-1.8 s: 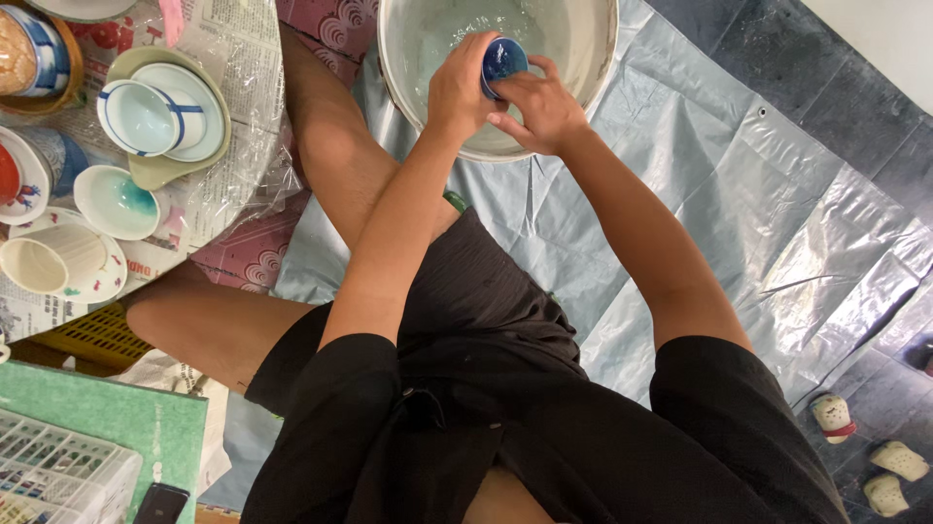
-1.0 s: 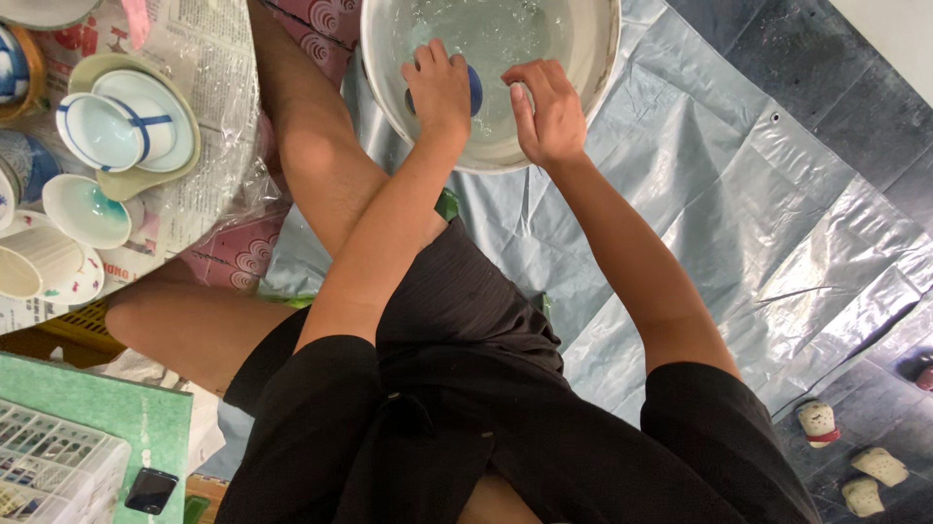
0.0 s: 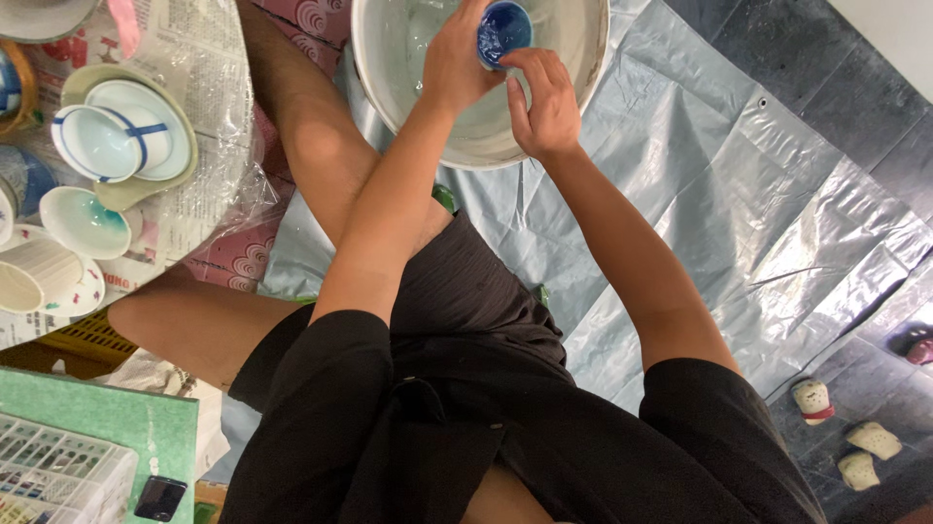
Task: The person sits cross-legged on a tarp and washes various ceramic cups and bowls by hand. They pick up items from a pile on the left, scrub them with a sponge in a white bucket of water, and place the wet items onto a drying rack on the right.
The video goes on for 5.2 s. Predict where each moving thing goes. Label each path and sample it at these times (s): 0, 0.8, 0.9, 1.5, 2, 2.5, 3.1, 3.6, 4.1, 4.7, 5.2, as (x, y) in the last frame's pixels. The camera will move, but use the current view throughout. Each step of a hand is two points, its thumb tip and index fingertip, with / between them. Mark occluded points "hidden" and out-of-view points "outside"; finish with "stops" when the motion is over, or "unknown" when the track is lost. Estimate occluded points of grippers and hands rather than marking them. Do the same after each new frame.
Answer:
blue ceramic cup: (503, 33) (503, 66) (504, 70) (504, 69) (487, 67) (469, 57) (458, 10) (508, 12) (515, 54) (509, 55) (505, 66)
left hand: (508, 66)/(498, 7) (503, 100)/(492, 32) (498, 100)/(495, 33) (503, 96)/(499, 36) (486, 106)/(480, 34) (474, 98)/(437, 43) (472, 42)/outside (511, 35)/outside (519, 80)/(508, 13) (499, 88)/(503, 16) (480, 87)/(499, 34)
right hand: (515, 80)/(507, 60) (478, 108)/(497, 69) (479, 116)/(490, 78) (495, 102)/(500, 99) (536, 68)/(527, 51) (540, 67)/(530, 54) (529, 73)/(530, 56) (522, 66)/(521, 40) (501, 104)/(511, 84) (543, 50)/(533, 50) (547, 45)/(534, 44)

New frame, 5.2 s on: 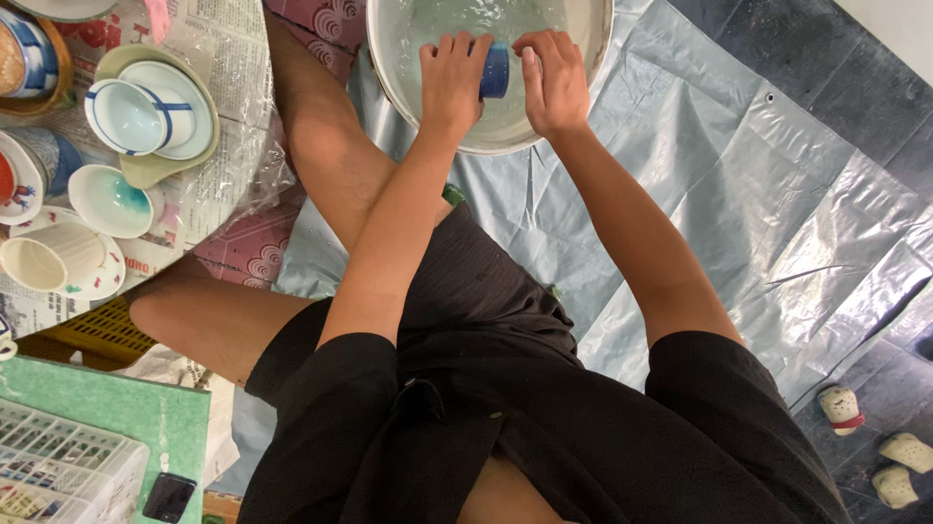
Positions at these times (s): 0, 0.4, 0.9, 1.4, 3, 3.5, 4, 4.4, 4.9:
blue ceramic cup: (493, 71) (498, 69) (489, 52) (493, 44) (46, 281) (34, 278) (11, 277) stops
left hand: (470, 92)/(488, 41) (475, 71)/(496, 34) (474, 87)/(479, 20) (483, 72)/(488, 3) (43, 277)/outside (42, 276)/outside (50, 301)/(15, 354) (51, 300)/(10, 346) (52, 298)/(7, 339)
right hand: (530, 49)/(519, 49) (532, 45)/(522, 47) (537, 48)/(525, 44) (545, 44)/(533, 36) (180, 331)/(125, 316) (19, 286)/outside unknown

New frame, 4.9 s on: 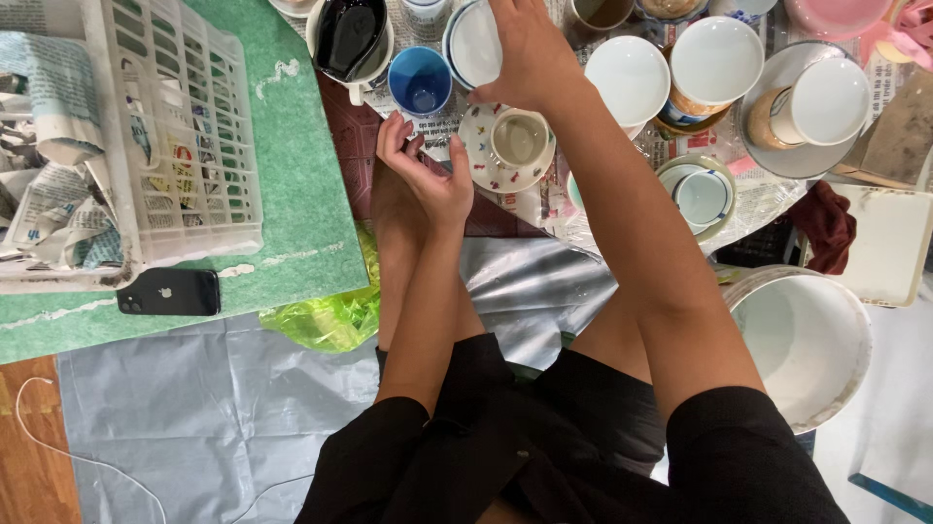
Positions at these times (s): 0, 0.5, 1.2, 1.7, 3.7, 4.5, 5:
small white blue-rimmed saucer: (477, 42) (647, 212) (822, 386) (748, 325) hidden (766, 326) (779, 331)
left hand: (456, 141)/(398, 120) (452, 148)/(392, 139) (836, 390)/(881, 385) (794, 357)/(832, 350) (764, 325)/(790, 299) (773, 321)/(766, 301) (781, 334)/(790, 304)

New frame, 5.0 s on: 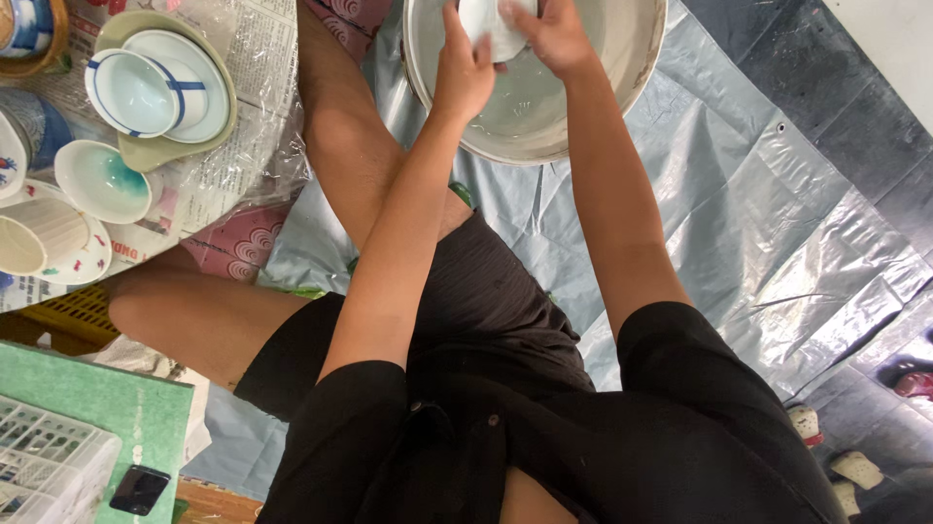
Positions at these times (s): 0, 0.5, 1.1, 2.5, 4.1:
small white blue-rimmed saucer: (494, 25) (489, 27) (483, 29) (514, 15) hidden
left hand: (488, 31)/outside (480, 44)/outside (489, 40)/(451, 7) (479, 50)/(467, 7) (481, 50)/(468, 1)

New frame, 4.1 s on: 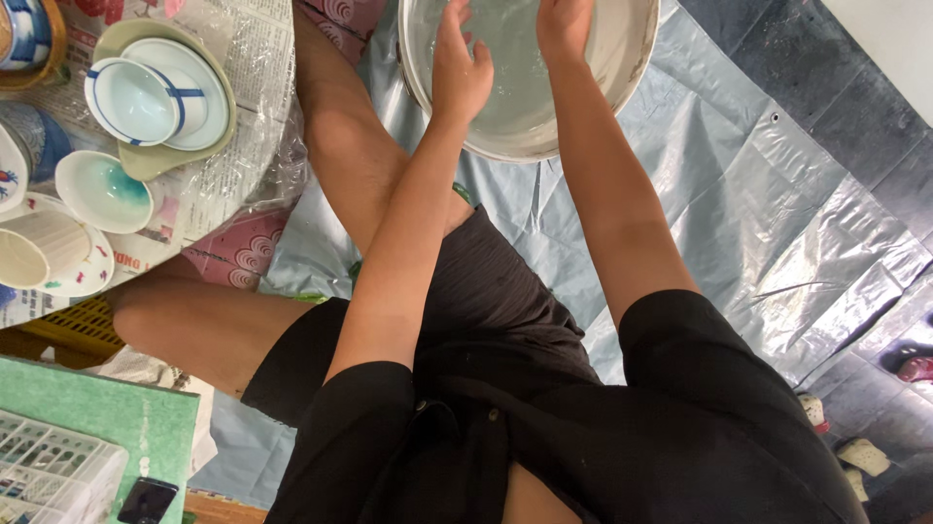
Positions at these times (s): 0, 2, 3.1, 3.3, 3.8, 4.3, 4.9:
small white blue-rimmed saucer: hidden hidden (498, 14) (498, 20) outside outside (549, 81)
left hand: (478, 45)/outside (475, 37)/outside (496, 23)/outside (485, 19)/outside (493, 47)/outside (476, 59)/outside (490, 45)/(490, 2)

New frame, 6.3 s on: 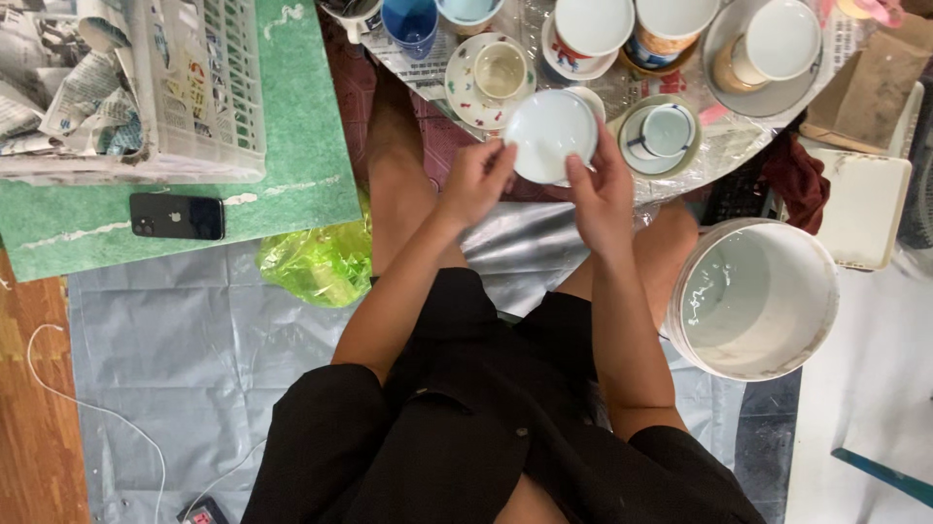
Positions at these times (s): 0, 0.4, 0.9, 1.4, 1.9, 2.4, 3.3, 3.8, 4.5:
small white blue-rimmed saucer: (551, 137) (491, 42) (478, 3) (471, 2) outside outside hidden hidden hidden
cream ribbed cup: (499, 70) (499, 70) (499, 70) (499, 70) (506, 64) (512, 92) (797, 314) (741, 268) (745, 264)
left hand: (516, 150)/(518, 169) (468, 73)/(479, 104) (461, 30)/(477, 60) (456, 25)/(469, 57) (514, 100)/(477, 51) (522, 123)/(495, 63) (774, 308)/(792, 274) (713, 259)/(747, 239) (705, 279)/(763, 249)
right hand: (573, 159)/(594, 117) (513, 194)/(532, 151) (504, 205)/(521, 164) (509, 206)/(526, 167) (514, 208)/(532, 169) (520, 215)/(539, 175) (739, 306)/(781, 301) (707, 274)/(750, 267) (701, 269)/(748, 253)

